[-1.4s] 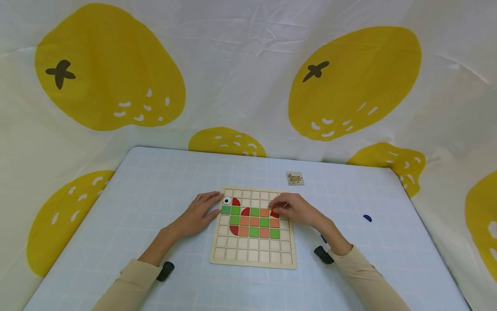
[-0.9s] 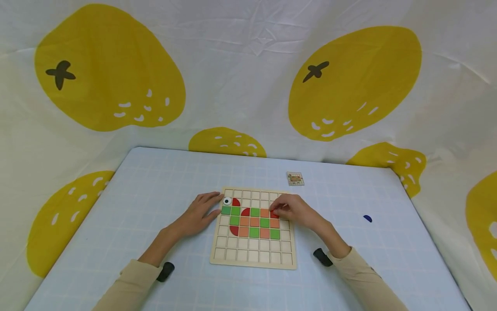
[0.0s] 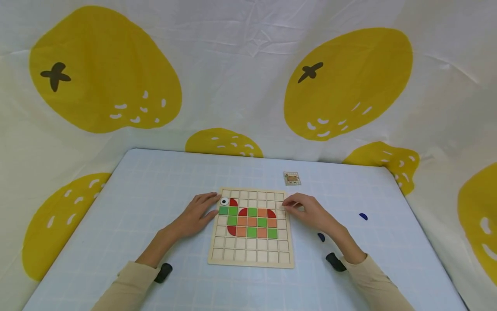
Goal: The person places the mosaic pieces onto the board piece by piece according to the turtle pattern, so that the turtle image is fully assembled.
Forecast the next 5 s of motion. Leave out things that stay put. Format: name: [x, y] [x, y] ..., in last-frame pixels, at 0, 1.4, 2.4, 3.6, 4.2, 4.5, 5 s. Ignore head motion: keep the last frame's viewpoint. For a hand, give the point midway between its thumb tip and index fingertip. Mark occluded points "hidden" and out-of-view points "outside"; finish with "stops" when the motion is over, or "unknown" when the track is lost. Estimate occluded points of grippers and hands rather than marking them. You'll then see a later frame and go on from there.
blue semicircle tile: hidden [314, 220] [298, 220] [281, 222] stops
right hand: [284, 209] [312, 224] [298, 221] [282, 224] [286, 224] [294, 224] [311, 229]

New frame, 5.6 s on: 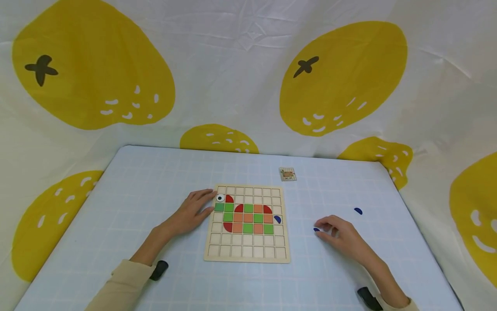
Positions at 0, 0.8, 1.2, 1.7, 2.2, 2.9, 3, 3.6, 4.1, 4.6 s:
blue semicircle tile: [317, 230] [309, 229] [299, 226] [279, 227] [263, 232] [257, 242] stops
right hand: [316, 232] [310, 231] [299, 230] [278, 230] [262, 236] [255, 245] [255, 245] [258, 244] [274, 234] [295, 223]

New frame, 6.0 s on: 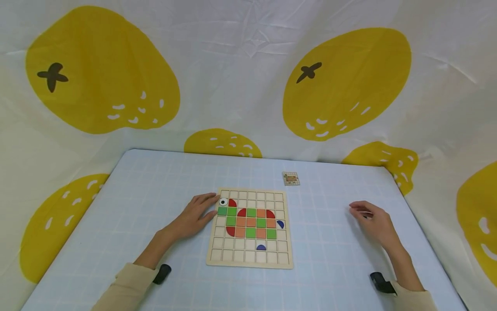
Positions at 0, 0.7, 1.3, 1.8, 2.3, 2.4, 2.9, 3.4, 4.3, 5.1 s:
blue semicircle tile: [363, 215] [362, 215] [355, 217] [343, 216] [326, 215] [323, 215] [301, 211] [280, 214] [244, 230] hidden
right hand: [352, 210] [359, 216] [355, 218] [344, 217] [327, 218] [324, 218] [301, 215] [279, 217] [243, 233] unknown

